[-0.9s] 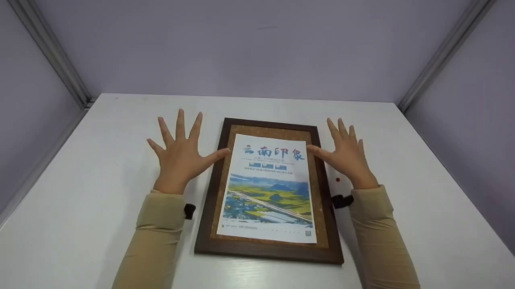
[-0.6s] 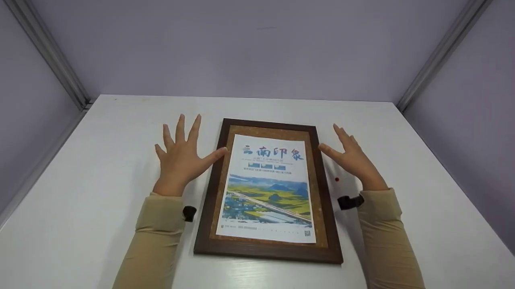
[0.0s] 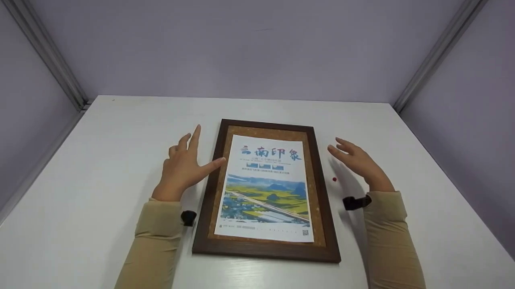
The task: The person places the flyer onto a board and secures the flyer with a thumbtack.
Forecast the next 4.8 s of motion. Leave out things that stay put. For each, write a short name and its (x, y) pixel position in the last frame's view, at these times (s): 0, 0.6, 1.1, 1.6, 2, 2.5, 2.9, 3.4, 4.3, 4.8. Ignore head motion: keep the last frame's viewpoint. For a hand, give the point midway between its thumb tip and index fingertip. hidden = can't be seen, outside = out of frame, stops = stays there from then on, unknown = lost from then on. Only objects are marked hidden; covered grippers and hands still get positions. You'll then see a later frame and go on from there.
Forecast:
left hand: (213, 141) (215, 157) (218, 168) (218, 174) (220, 173) (224, 173) stops
right hand: (332, 142) (329, 154) (333, 166) (334, 176) stops

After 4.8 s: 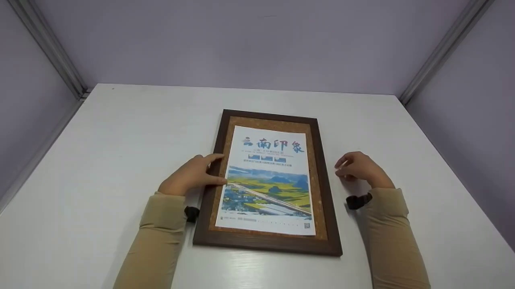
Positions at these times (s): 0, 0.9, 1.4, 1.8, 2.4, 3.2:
small red thumbtack: hidden (338, 172) (340, 171) (338, 166) (331, 167) (324, 158)
right hand: (335, 170) (338, 170) (338, 166) (337, 164) (333, 166) (325, 156)

